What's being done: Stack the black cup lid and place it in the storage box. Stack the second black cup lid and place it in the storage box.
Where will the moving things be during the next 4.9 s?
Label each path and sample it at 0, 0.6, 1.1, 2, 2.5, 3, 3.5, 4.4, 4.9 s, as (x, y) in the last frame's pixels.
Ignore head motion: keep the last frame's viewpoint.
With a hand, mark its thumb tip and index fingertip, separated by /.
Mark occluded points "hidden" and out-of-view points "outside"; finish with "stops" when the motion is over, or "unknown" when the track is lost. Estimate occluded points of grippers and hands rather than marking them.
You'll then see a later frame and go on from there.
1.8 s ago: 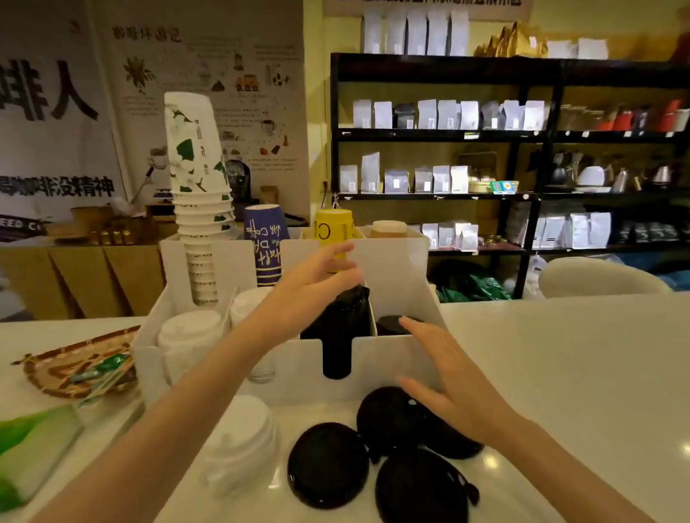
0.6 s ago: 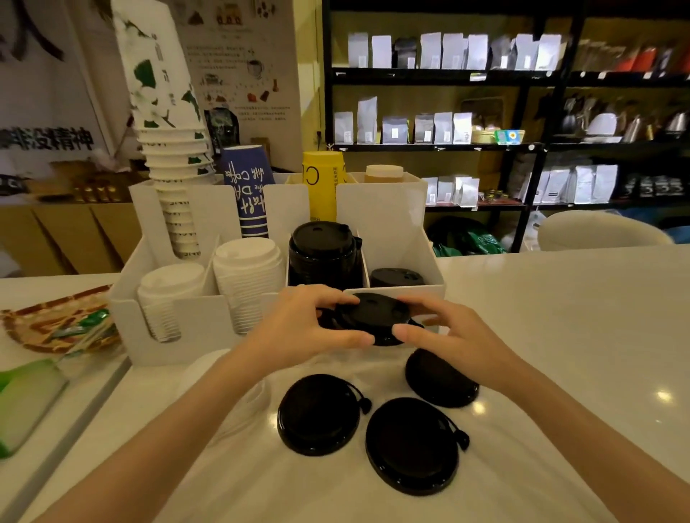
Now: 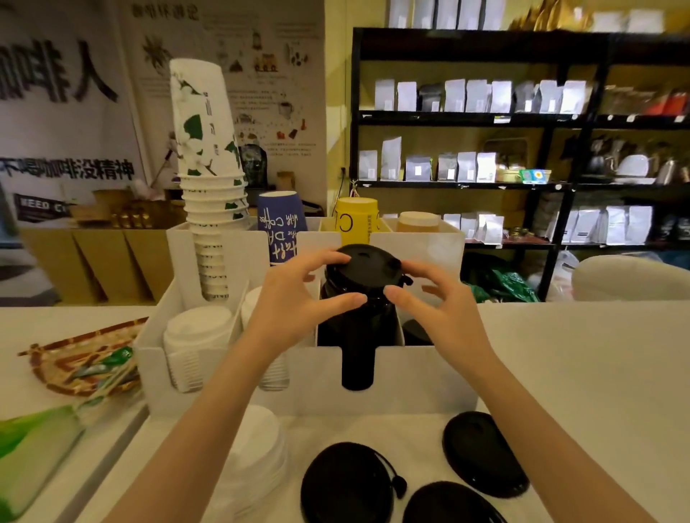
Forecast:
black cup lid: (364, 269) (357, 282) (357, 287) (359, 291) (359, 291) (359, 291) hidden hidden hidden
black cup lid: (485, 454) (485, 454) (485, 454) (487, 451) (488, 447) (468, 371) (374, 262) (357, 279) (355, 282)
left hand: (366, 294)/(353, 253) (359, 301)/(344, 270) (365, 309)/(348, 277) (449, 370)/(444, 330) (491, 462)/(473, 404) (471, 379)/(459, 345) (372, 273)/(361, 246) (360, 294)/(348, 258) (357, 298)/(350, 262)
right hand: (393, 287)/(396, 255) (377, 297)/(387, 258) (372, 310)/(385, 266) (484, 478)/(489, 407) (482, 472)/(488, 413) (482, 369)/(470, 338) (395, 268)/(402, 244) (391, 282)/(382, 258) (387, 287)/(381, 266)

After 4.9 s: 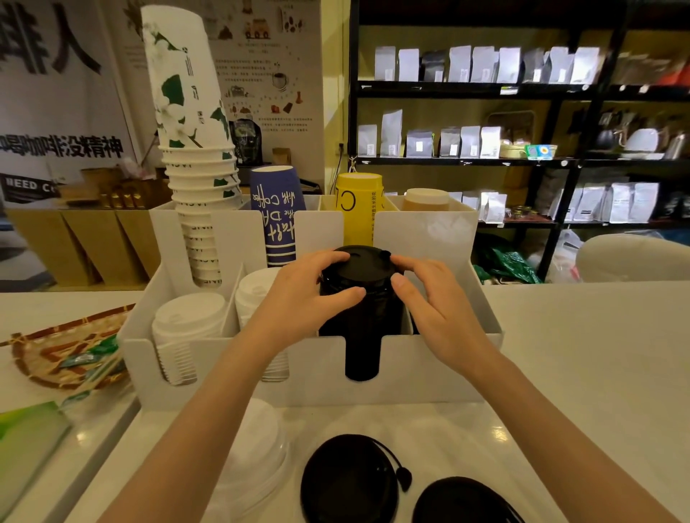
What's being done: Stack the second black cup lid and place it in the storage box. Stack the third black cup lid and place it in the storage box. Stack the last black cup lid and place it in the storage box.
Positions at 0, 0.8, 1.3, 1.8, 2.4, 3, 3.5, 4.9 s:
black cup lid: (349, 480) (349, 480) (348, 479) (357, 480) (359, 371) (365, 252) (362, 264) (368, 277)
black cup lid: (466, 506) (466, 506) (466, 506) (466, 506) (466, 506) (466, 506) (466, 506) (458, 519)
left hand: (363, 285)/(354, 244) (357, 287)/(344, 244) (352, 353)/(336, 294) outside/(373, 466) (380, 412)/(383, 341) (392, 270)/(366, 229) (384, 276)/(362, 238) (455, 436)/(445, 362)
right hand: (395, 273)/(388, 249) (369, 402)/(371, 323) outside/(359, 460) outside/(352, 471) (379, 414)/(364, 334) (392, 261)/(395, 229) (387, 275)/(385, 250) outside/(482, 520)

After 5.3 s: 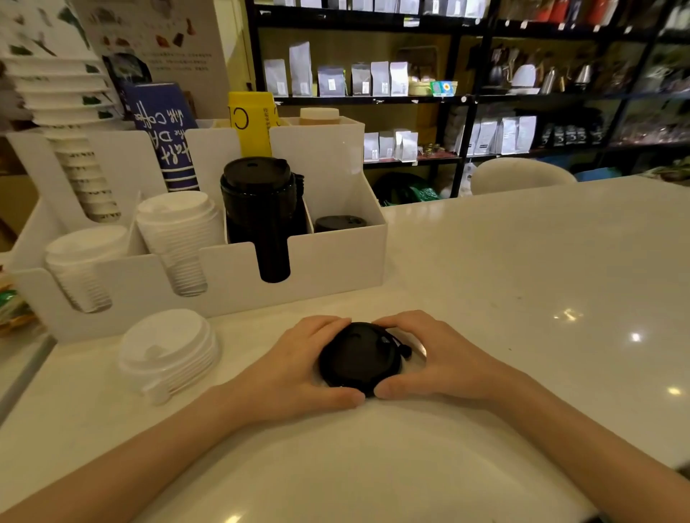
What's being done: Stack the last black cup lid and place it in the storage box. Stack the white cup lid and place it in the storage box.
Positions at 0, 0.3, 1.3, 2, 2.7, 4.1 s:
black cup lid: (359, 358) (351, 338) (266, 163) (261, 175) stops
stack of white cup lids: (168, 352) (168, 352) (168, 352) (168, 352) (168, 352) (125, 316)
left hand: (368, 399)/(359, 316) (352, 372)/(355, 302) (274, 170)/(247, 120) (266, 183)/(247, 142) (261, 191)/(232, 134) (132, 365)/(113, 284)
right hand: (372, 389)/(367, 337) (360, 367)/(350, 314) (283, 166)/(283, 125) (283, 180)/(283, 150) (235, 215)/(236, 180) (142, 351)/(136, 280)

